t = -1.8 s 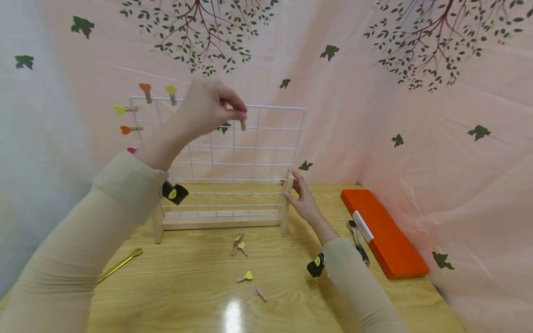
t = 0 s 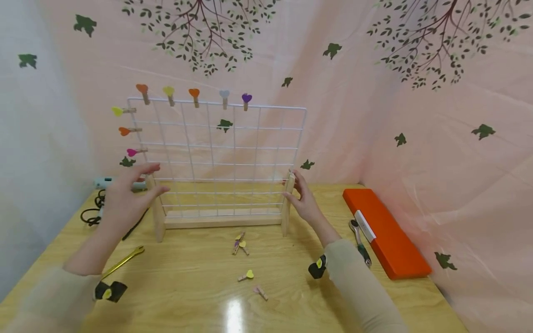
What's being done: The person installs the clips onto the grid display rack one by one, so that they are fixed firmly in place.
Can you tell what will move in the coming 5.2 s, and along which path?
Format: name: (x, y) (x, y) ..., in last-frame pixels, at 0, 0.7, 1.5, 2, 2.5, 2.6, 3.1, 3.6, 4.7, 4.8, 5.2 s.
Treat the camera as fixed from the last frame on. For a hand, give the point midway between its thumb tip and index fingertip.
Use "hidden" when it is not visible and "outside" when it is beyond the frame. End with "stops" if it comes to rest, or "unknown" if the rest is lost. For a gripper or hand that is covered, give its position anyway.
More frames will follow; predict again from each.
light pink heart clip: (261, 292) (261, 292) (261, 292) (261, 292) (259, 292) (259, 292) (266, 270) (280, 176) (271, 102) stops
left hand: (166, 175) (154, 195) stops
right hand: (288, 181) (288, 181) (293, 182) (263, 257) (256, 295) (255, 295) (259, 273) (277, 173) (269, 93) (270, 91) (261, 133)

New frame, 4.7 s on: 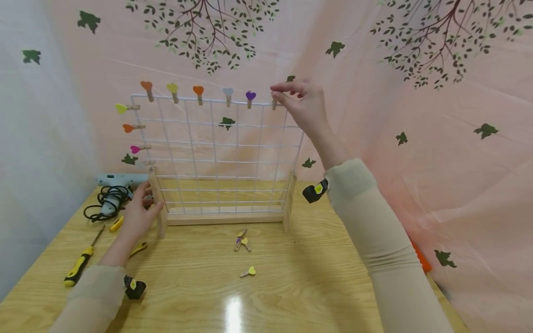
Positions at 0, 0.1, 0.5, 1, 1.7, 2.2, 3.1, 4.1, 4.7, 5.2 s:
yellow heart clip: (249, 272) (249, 272) (249, 272) (249, 272) (251, 259) (263, 200) (304, 97) hidden (299, 100) (299, 100)
right hand: (273, 91) (274, 89) (264, 131) (245, 253) (250, 263) (265, 204) (306, 87) (291, 112) (246, 220) (244, 239)

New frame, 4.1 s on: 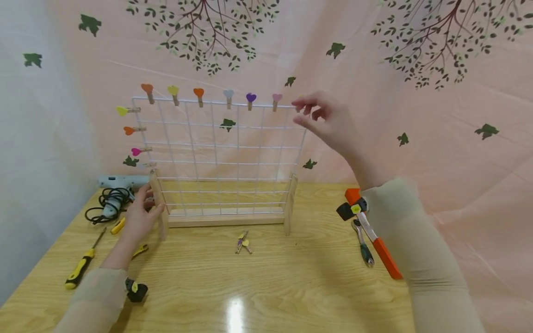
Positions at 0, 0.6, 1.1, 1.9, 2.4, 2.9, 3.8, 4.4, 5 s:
yellow heart clip: (247, 245) (247, 245) (246, 243) (254, 239) (279, 187) (318, 130) (313, 124) stops
right hand: (294, 113) (248, 223) (246, 242) (254, 237) (281, 186) (322, 130) (318, 124) (268, 195) (240, 242)

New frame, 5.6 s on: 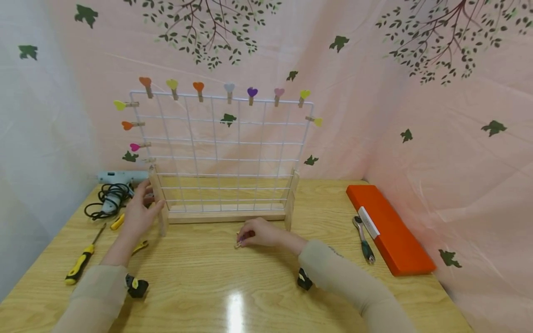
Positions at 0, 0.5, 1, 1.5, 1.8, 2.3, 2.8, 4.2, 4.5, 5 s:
purple heart clip: (239, 241) (245, 242) (264, 230) (298, 187) (314, 170) (317, 145) (308, 140) stops
right hand: (239, 243) (245, 242) (262, 231) (294, 190) (317, 165) (321, 146) (314, 140) (259, 212) (247, 228) (238, 235)

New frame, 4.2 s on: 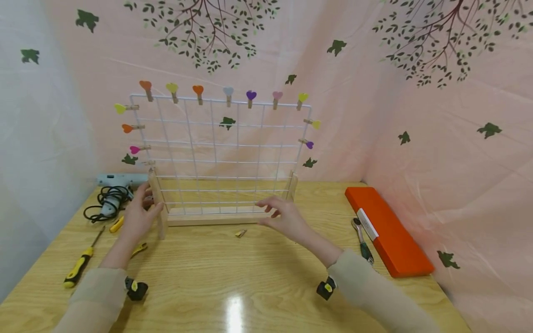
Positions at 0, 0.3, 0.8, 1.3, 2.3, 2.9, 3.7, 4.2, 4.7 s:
yellow heart clip: (241, 233) (241, 233) (242, 235) (242, 238) (289, 204) (308, 187) (308, 164) (302, 158) (304, 160)
right hand: (258, 214) (246, 230) (237, 238) (240, 242) (291, 207) (311, 189) (313, 163) (306, 158) (306, 158)

